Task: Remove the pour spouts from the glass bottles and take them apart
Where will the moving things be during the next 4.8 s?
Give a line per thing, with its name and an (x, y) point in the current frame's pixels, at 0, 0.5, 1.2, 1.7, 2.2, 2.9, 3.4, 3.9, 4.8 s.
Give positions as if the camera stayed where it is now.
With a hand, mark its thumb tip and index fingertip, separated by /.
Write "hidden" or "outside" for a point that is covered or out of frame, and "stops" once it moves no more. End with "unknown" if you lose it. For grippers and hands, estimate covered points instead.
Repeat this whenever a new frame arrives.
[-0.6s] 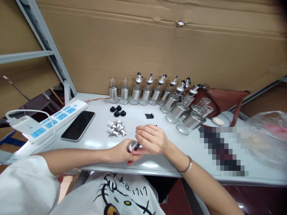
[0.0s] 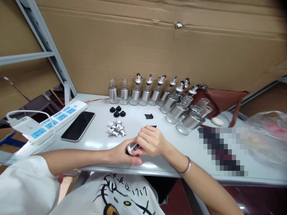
silver pour spout body: (131, 149) (132, 152) (133, 151) (137, 146) stops
black spout lever: (136, 147) (137, 147) (137, 144) (152, 115) (153, 117) (157, 119) (156, 121) (151, 121) (150, 119)
left hand: (143, 164)/(138, 155) (140, 161)/(131, 157) (143, 160)/(136, 159) (143, 156)/(139, 146) (143, 155)/(138, 144) (142, 150)/(135, 143) stops
right hand: (129, 154)/(141, 145) (132, 155)/(142, 144) (135, 144)/(140, 145) (150, 112)/(151, 117) (158, 119)/(153, 120) (165, 116)/(159, 118) (165, 119)/(159, 122) (161, 121)/(154, 122) (156, 119)/(149, 119)

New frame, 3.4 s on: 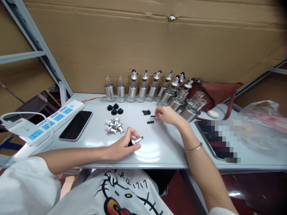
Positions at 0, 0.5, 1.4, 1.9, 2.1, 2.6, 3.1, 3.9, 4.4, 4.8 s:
silver pour spout body: (135, 141) (135, 141) (135, 141) (135, 137) (135, 137) (135, 136) (136, 136) (134, 131) stops
black spout lever: (153, 116) (148, 116) (146, 114) stops
small black spout tip: (142, 137) (141, 137) (140, 137) (141, 133) (142, 133) (141, 132) (141, 132) (138, 128) (140, 123) (146, 111)
black spout stopper: (131, 143) (131, 144) (130, 144) (131, 140) (131, 139) (131, 138) (132, 139) (132, 136) stops
left hand: (139, 145)/(134, 139) (139, 147)/(133, 139) (139, 147)/(133, 139) (139, 142)/(134, 135) (139, 140)/(134, 135) (138, 137)/(134, 134) (140, 139)/(134, 134) (134, 130)/(129, 130) stops
right hand: (161, 114)/(156, 117) (157, 116)/(151, 118) (153, 114)/(146, 115) (151, 112)/(147, 113) (158, 115)/(151, 116) (156, 117)/(152, 118) (141, 133)/(143, 139) (137, 130)/(144, 135) (142, 122)/(143, 128) (146, 113)/(145, 114)

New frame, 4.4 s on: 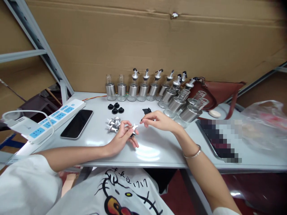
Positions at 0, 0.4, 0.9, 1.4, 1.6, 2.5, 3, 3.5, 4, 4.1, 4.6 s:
silver pour spout body: (135, 128) (135, 129) (136, 130) (136, 130) (137, 130) (137, 130) (137, 130) (137, 131) (139, 134) (140, 132) (138, 130)
small black spout tip: (141, 122) (147, 110) (148, 111) (153, 119) (153, 119) (152, 121) stops
left hand: (135, 127)/(130, 127) (136, 129)/(131, 129) (137, 130)/(133, 129) (137, 130)/(133, 130) (137, 130)/(133, 130) (137, 131)/(133, 130) (137, 131)/(133, 130) (139, 135)/(134, 130) (142, 141)/(135, 131) (141, 137)/(135, 134) (137, 131)/(134, 135)
right hand: (143, 122)/(144, 127) (148, 112)/(147, 113) (151, 112)/(147, 114) (157, 118)/(153, 120) (159, 117)/(152, 119) (158, 119)/(148, 122) (157, 120)/(147, 123) (146, 123)/(143, 124) (137, 134)/(145, 137) (139, 132)/(148, 137) (138, 131)/(141, 133)

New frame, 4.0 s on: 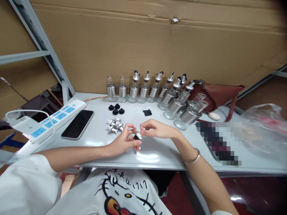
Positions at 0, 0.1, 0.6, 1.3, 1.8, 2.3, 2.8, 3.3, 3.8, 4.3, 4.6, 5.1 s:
silver pour spout body: (139, 135) (140, 133) (138, 131) (140, 141) (138, 135) (141, 130) (140, 126) (134, 110) (131, 117) (129, 122) (124, 124) (122, 125)
black spout stopper: (136, 138) (137, 136) (134, 131) (137, 141) (133, 135) (137, 129) (134, 127) (119, 93) (123, 103) (124, 106) stops
left hand: (142, 142)/(135, 132) (141, 139)/(135, 135) (137, 132)/(134, 136) (140, 137)/(135, 145) (135, 128)/(129, 142) (137, 131)/(133, 136) (134, 131)/(128, 129) (119, 90)/(115, 98) (121, 104)/(122, 103) (120, 105)/(126, 108) (121, 106)/(126, 107) (125, 133)/(126, 117)
right hand: (138, 135)/(145, 138) (139, 133)/(148, 138) (138, 132)/(141, 134) (146, 140)/(143, 140) (141, 130)/(139, 136) (143, 133)/(144, 131) (143, 122)/(149, 133) (135, 110)/(135, 116) (138, 118)/(133, 121) (132, 126)/(129, 127) (129, 133)/(123, 127) (128, 136)/(121, 126)

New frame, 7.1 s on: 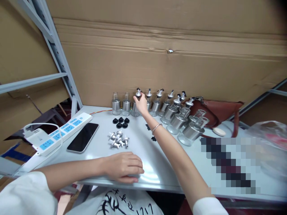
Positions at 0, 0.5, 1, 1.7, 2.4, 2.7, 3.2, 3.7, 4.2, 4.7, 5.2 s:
glass bottle with steel sleeve: (136, 107) (141, 111) (147, 147) (139, 161) (142, 161) (143, 160) (142, 153) (141, 111) (136, 107) stops
silver pour spout with black stopper: (139, 94) (148, 97) (153, 125) (146, 145) (148, 133) (174, 147) (169, 140) (147, 96) (137, 95) (142, 116) (138, 149)
black spout lever: (140, 90) (150, 91) (156, 119) (149, 141) (150, 121) (187, 145) (170, 133) (144, 91) (135, 91) (141, 112) (136, 141)
left hand: (138, 179)/(144, 175) (135, 166)/(146, 162) (130, 159)/(140, 156) (140, 176)/(144, 155) unknown
right hand: (135, 97)/(139, 93) (145, 101)/(147, 96) (155, 130)/(151, 120) (144, 152)/(138, 140) (154, 132)/(141, 132) (158, 153)/(167, 138) (154, 143)/(158, 135) (143, 103)/(144, 96) (139, 100)/(136, 95) (140, 121)/(141, 117) (136, 160)/(144, 151)

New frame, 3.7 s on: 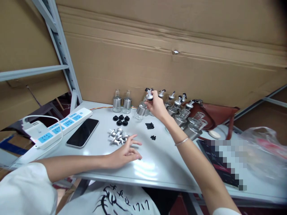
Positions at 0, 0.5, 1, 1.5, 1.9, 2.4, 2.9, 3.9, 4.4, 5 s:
glass bottle with steel sleeve: (142, 109) (137, 106) stops
silver pour spout with black stopper: (149, 95) (139, 93) (144, 115) (139, 147) (136, 145) (136, 150) (135, 154) (137, 157) (136, 158) (135, 162)
black spout lever: (148, 90) (137, 89) (143, 110) (137, 139) (139, 139) (141, 144) (140, 150) (140, 150) (139, 150) (156, 139)
left hand: (140, 156)/(138, 136) (140, 155)/(139, 140) (140, 154)/(139, 140) (139, 146)/(136, 148) (140, 152)/(137, 150) (140, 158)/(137, 153) (142, 167)/(136, 159) (140, 167)/(139, 164) (139, 167)/(137, 164) (135, 173)/(136, 167)
right hand: (145, 102)/(146, 95) (140, 98)/(138, 93) (141, 119)/(143, 116) (137, 157)/(144, 149) (138, 149)/(144, 150) (138, 150)/(142, 142) (137, 157)/(140, 147) (140, 155)/(142, 151) (140, 155)/(143, 151) (161, 139)/(152, 141)

